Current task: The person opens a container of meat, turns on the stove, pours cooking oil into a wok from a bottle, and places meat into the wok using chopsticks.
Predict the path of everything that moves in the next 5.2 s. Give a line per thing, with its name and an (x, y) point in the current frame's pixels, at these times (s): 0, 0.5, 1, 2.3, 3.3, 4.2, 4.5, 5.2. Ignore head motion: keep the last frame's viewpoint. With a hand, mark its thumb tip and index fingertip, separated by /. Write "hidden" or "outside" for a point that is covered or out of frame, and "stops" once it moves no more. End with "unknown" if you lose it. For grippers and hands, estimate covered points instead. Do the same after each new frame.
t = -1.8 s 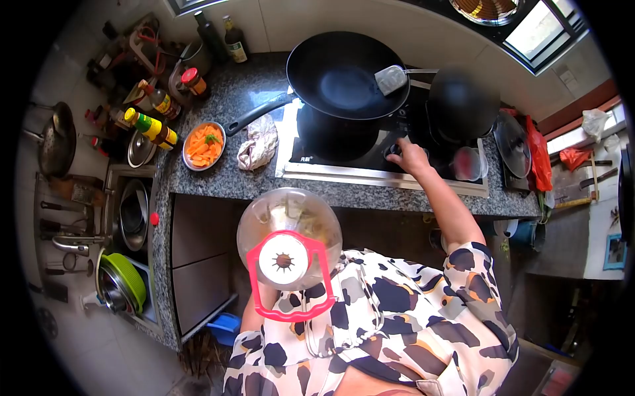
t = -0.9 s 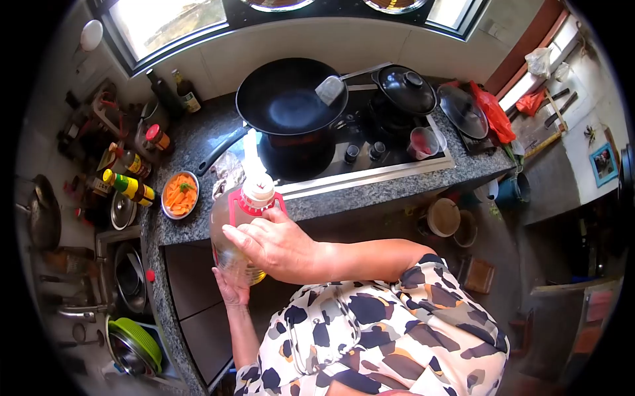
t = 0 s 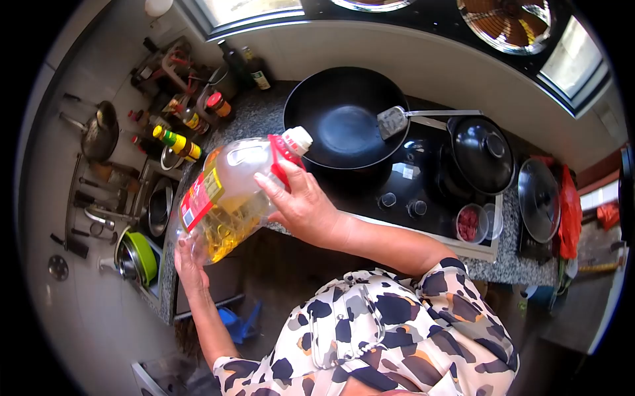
large clear cooking oil bottle with red handle: (234, 196) (235, 186) (235, 174) (230, 166) (234, 164) (242, 177) (210, 226) (135, 271)
left hand: (179, 240)/(185, 231) (176, 224)/(173, 218) (171, 208)/(165, 202) (167, 193)/(158, 189) (167, 198)/(157, 190) (224, 239)/(229, 245) (219, 272)/(233, 249) (155, 282)/(157, 283)
right hand: (274, 215)/(259, 177) (289, 196)/(287, 153) (295, 186)/(299, 139) unknown

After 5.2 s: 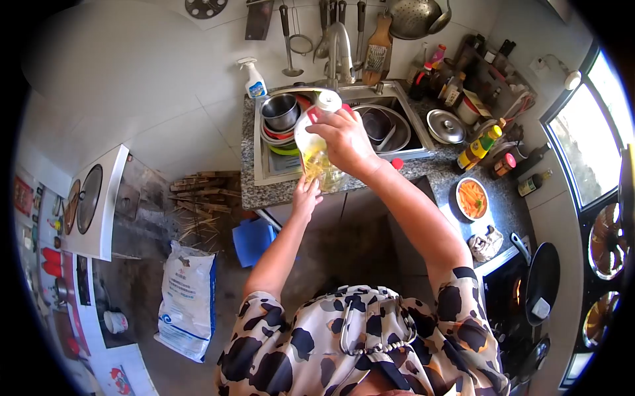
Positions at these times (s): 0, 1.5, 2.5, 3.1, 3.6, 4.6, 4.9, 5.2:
clear plastic tub of raw meat: hidden (509, 388) outside outside outside (88, 375) (76, 354) (63, 330)
left hand: (317, 179)/(305, 175) (466, 373)/(466, 369) outside/(389, 376) outside/(181, 387) outside (102, 380)/(101, 372) (88, 358)/(86, 352) (70, 331)/(69, 325)
right hand: (329, 138)/(312, 131) (491, 391)/(489, 387) (422, 395)/(410, 378) outside/(202, 392) (170, 395)/(169, 394) (112, 354)/(112, 354) (93, 340)/(94, 339) (77, 315)/(78, 315)

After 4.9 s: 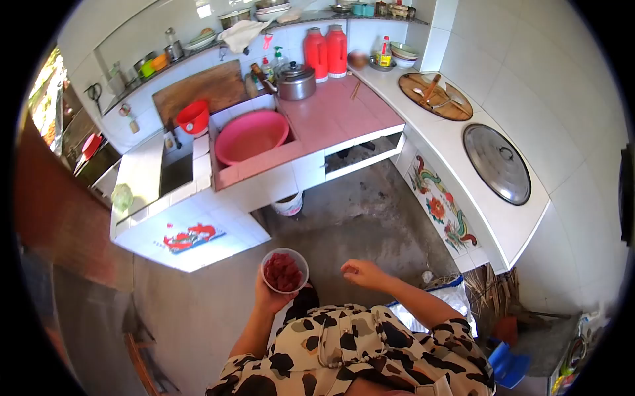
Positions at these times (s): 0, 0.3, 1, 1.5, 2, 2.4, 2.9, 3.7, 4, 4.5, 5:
clear plastic tub of raw meat: (284, 271) (295, 167) (307, 108) (308, 110) (283, 153) (266, 293) outside outside hidden hidden hidden
pair of wooden chopsticks: (355, 89) (355, 89) (355, 87) (325, 63) (290, 80) (247, 246) outside hidden hidden hidden hidden
left hand: (264, 264)/(283, 257) (277, 154)/(297, 151) (293, 104)/(302, 102) (293, 109)/(300, 106) (266, 161)/(273, 150) (260, 316)/(249, 293) outside unknown
right hand: (347, 276)/(344, 270) (346, 183)/(343, 182) (356, 98)/(352, 95) (323, 68)/(322, 69) (291, 80)/(294, 89) (250, 264)/(252, 266) outside unknown

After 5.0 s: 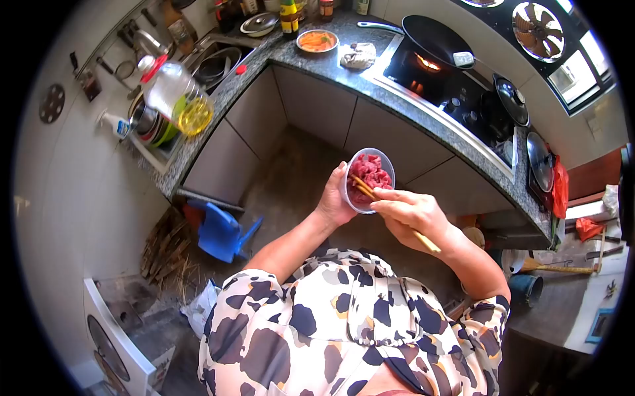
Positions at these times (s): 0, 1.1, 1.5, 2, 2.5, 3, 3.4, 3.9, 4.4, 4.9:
clear plastic tub of raw meat: (368, 180) (409, 75) (409, 62) (385, 72) (359, 66) stops
pair of wooden chopsticks: (395, 212) (450, 67) (446, 62) (417, 64) (386, 53) (372, 54) (383, 50) (393, 65) (396, 78) (393, 59)
left hand: (340, 161)/(372, 161) (388, 58)/(408, 67) (392, 43)/(411, 56) (369, 56)/(387, 69) (349, 51)/(352, 63) stops
right hand: (387, 214)/(378, 207) (448, 61)/(439, 65) (445, 54)/(436, 60) (413, 57)/(408, 61) (380, 47)/(377, 52) (360, 52)/(361, 52) (378, 47)/(379, 49) (392, 58)/(387, 63) (399, 69)/(392, 74) (391, 52)/(386, 56)

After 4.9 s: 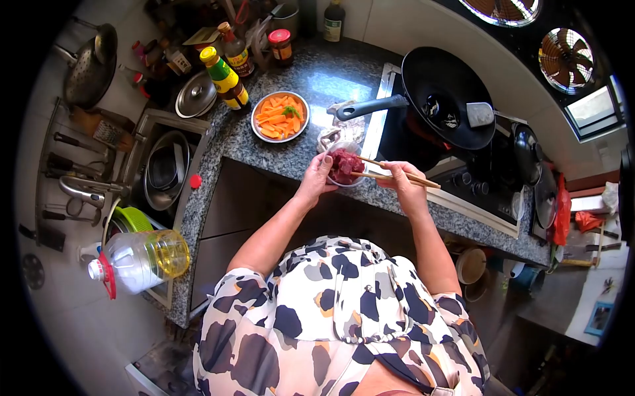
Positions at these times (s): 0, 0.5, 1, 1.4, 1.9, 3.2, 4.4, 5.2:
clear plastic tub of raw meat: (345, 165) (352, 170) (352, 167) (344, 165) (337, 168) (349, 165) (355, 127) (357, 132)
pair of wooden chopsticks: (397, 173) (399, 173) (403, 178) (399, 165) (397, 172) (391, 180) (394, 137) (394, 174)
left hand: (329, 155)/(333, 154) (339, 159)/(345, 154) (330, 154)/(342, 153) (322, 153)/(332, 153) (318, 157)/(324, 157) (337, 155)/(340, 151) (339, 118)/(342, 126) (339, 121)/(342, 123)
right hand: (394, 164)/(385, 164) (399, 161)/(391, 164) (409, 168)/(397, 170) (416, 158)/(402, 159) (395, 163)/(387, 165) (395, 166)/(385, 170) (388, 128)/(385, 128) (385, 171)/(384, 166)

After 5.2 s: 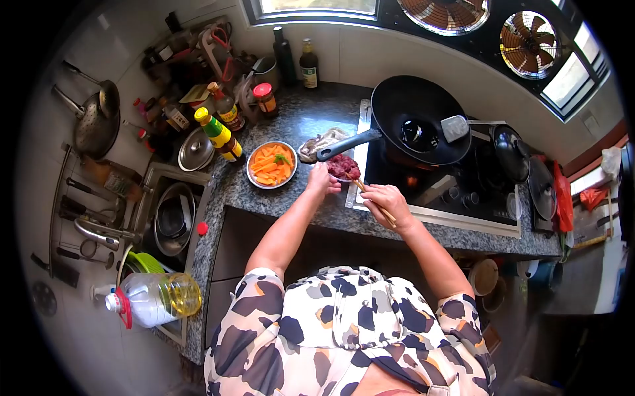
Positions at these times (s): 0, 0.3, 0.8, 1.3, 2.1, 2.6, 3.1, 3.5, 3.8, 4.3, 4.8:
pair of wooden chopsticks: (375, 202) (379, 169) (383, 186) (387, 194) (483, 216) (520, 155) (503, 125) (518, 135) (521, 158) (517, 141) (514, 142)
black wok with long handle: (421, 121) (421, 121) (421, 121) (421, 121) (425, 122) (434, 125) (436, 124) (436, 124) (441, 126) (453, 127) (443, 132)
metal slotted spatula: (455, 128) (455, 128) (455, 128) (455, 128) (455, 128) (455, 128) (456, 123) (467, 127) (469, 135) (465, 135) (459, 133)
left hand: (324, 162)/(327, 163) (326, 165)/(330, 166) (326, 166)/(327, 163) (328, 174)/(326, 166) (341, 154)/(340, 141) (361, 173)/(353, 165) (361, 174)/(354, 167) (364, 174)/(355, 167) (373, 173)/(357, 170) (361, 194)/(362, 160) (352, 225)/(345, 193)
right hand: (366, 201)/(365, 196) (373, 163)/(367, 161) (379, 185)/(375, 179) (382, 190)/(380, 185) (489, 209)/(479, 211) (512, 147)/(510, 142) (492, 120)/(489, 117) (505, 135)/(507, 133) (506, 153)/(508, 151) (505, 134)/(504, 135) (503, 137)/(501, 134)

